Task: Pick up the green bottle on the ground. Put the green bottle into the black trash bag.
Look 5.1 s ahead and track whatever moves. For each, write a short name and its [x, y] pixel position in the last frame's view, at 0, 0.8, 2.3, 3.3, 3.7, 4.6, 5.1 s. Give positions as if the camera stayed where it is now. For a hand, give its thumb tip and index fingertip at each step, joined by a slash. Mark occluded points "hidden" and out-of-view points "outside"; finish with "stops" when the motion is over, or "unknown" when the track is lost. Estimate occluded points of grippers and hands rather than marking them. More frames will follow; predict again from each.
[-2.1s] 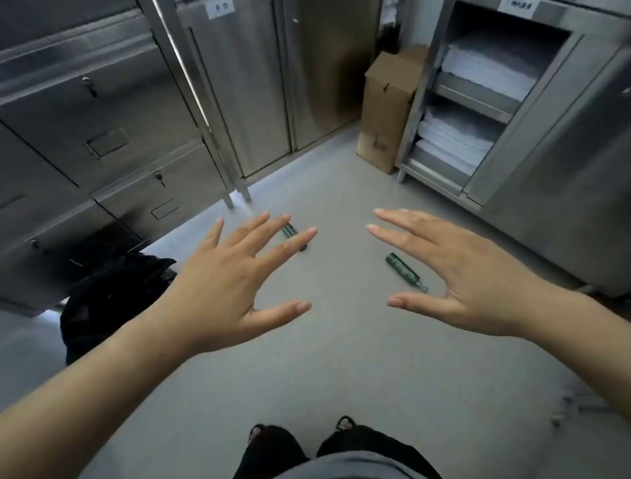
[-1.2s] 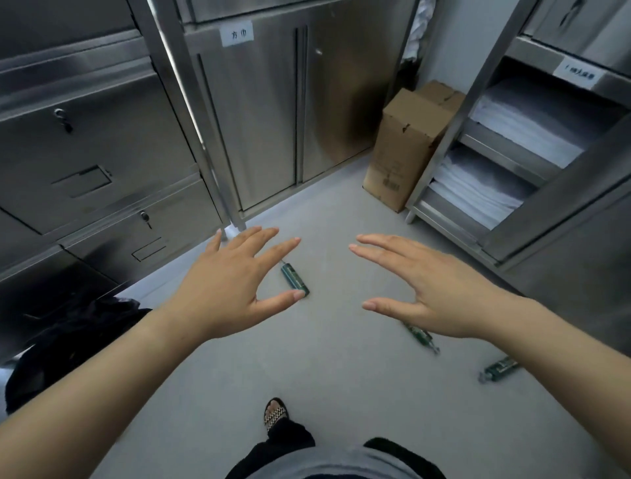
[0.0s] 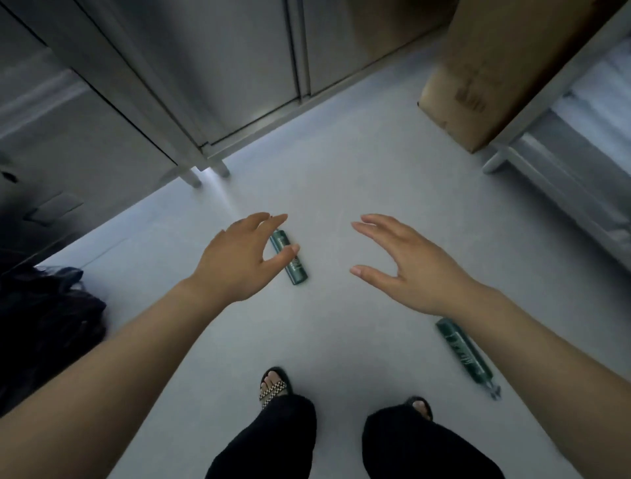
green pump bottle: [288, 256] [288, 256] [379, 296] [380, 301] [325, 256] hidden hidden
green pump bottle: [464, 352] hidden [464, 350] [434, 341] [507, 330] hidden hidden
left hand: [295, 243]/[286, 211] [291, 261]/[275, 246] [376, 305]/[389, 281] [388, 312]/[393, 272] [350, 292]/[344, 150] unknown
right hand: [353, 265]/[352, 219] [324, 291]/[331, 273] [449, 352]/[468, 339] [427, 343]/[452, 322] [485, 338]/[586, 250] unknown

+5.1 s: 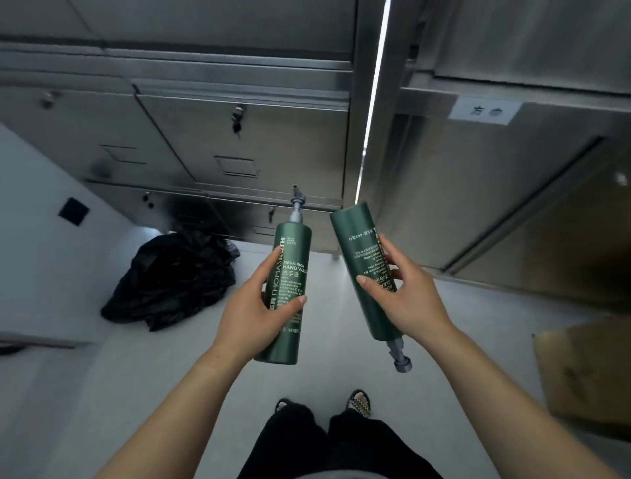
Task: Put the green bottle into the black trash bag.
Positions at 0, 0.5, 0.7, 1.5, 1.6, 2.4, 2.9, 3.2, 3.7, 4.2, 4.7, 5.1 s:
green pump bottle: [286, 291] [149, 274] [88, 256] outside outside outside [80, 247] [129, 267] [155, 274] [155, 278] [157, 271] [159, 273]
green pump bottle: [367, 274] [222, 228] [166, 212] [57, 155] [53, 154] [68, 193] [125, 246] [174, 257] [195, 264] [191, 267] [186, 262] [187, 262]
left hand: [304, 299]/[282, 243] [167, 273]/[126, 235] [105, 254]/[61, 220] [1, 193]/outside outside outside [84, 252]/[89, 227] [134, 274]/[134, 251] [159, 281]/[156, 261] [158, 286]/[157, 268] [157, 281]/[158, 263] [168, 282]/[172, 272]
right hand: [358, 278]/[378, 230] [215, 234]/[216, 187] [159, 219]/[161, 174] [48, 157]/[47, 131] [45, 158]/[45, 131] [61, 194]/[82, 169] [120, 245]/[136, 228] [171, 259]/[179, 242] [191, 265]/[197, 251] [188, 268]/[192, 253] [183, 263]/[188, 248] [184, 263]/[189, 249]

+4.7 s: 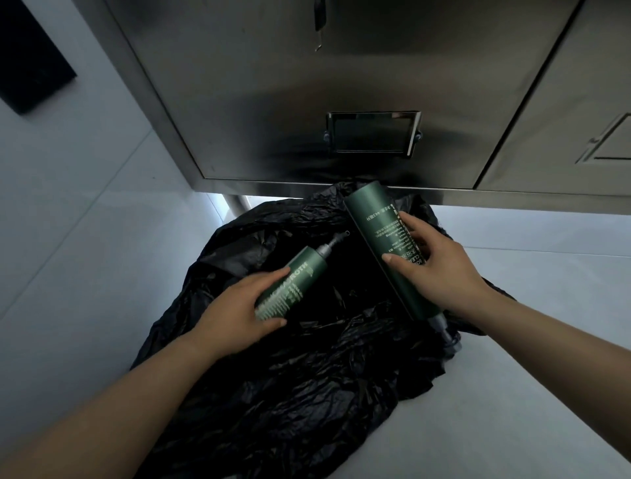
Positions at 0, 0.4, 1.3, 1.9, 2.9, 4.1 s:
green pump bottle: [284, 291] [285, 297] [297, 313] [305, 309] [296, 329] [296, 329]
green pump bottle: [393, 253] [398, 252] [418, 271] [411, 276] [334, 302] [267, 324]
left hand: [285, 323]/[291, 263] [319, 323]/[318, 295] [335, 352]/[339, 324] [308, 319]/[316, 295] [300, 330]/[306, 272] [238, 373]/[229, 337]
right hand: [384, 257]/[396, 208] [390, 255]/[403, 207] [406, 284]/[415, 235] [397, 283]/[404, 229] [338, 326]/[317, 273] [413, 326]/[406, 315]

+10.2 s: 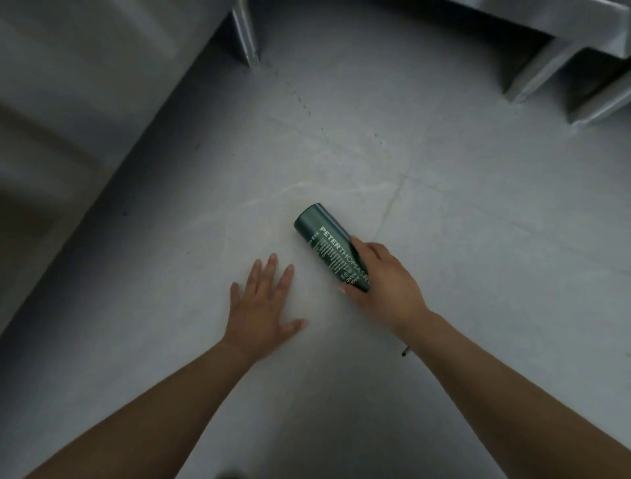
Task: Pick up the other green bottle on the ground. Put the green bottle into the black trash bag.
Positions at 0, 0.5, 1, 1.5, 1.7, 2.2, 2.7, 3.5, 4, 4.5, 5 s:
green pump bottle: [341, 257] [368, 266] hidden hidden hidden hidden hidden hidden hidden hidden hidden
left hand: [307, 318]/[287, 264] [287, 315]/[269, 268] unknown
right hand: [343, 282]/[354, 231] [374, 294]/[386, 232] unknown

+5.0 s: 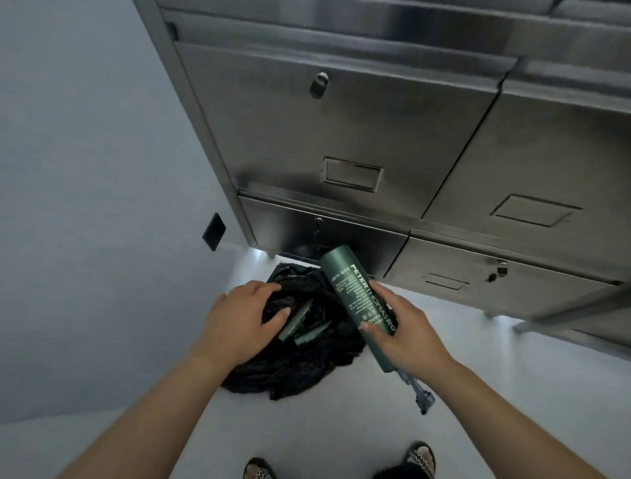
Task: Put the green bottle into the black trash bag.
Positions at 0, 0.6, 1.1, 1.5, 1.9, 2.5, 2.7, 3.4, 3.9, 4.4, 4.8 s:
green pump bottle: [362, 310] [320, 303] [330, 314] [330, 312] [334, 309] [329, 323] [327, 323] [313, 317] [319, 320] [317, 315] [312, 321]
left hand: [288, 307]/[279, 282] [293, 320]/[290, 307] [301, 352]/[298, 337] [308, 351]/[306, 338] [311, 360]/[309, 349] [295, 332]/[294, 321] [292, 328]/[291, 313] [285, 320]/[282, 305] [318, 326]/[317, 310] [325, 326]/[329, 309] [325, 324]/[325, 307]
right hand: [362, 321]/[370, 276] [320, 310]/[321, 288] [329, 321]/[328, 300] [329, 319]/[329, 299] [332, 315]/[335, 295] [327, 329]/[327, 309] [325, 329]/[326, 309] [315, 324]/[313, 305] [357, 319]/[359, 303] [372, 331]/[374, 316] [369, 331]/[371, 319]

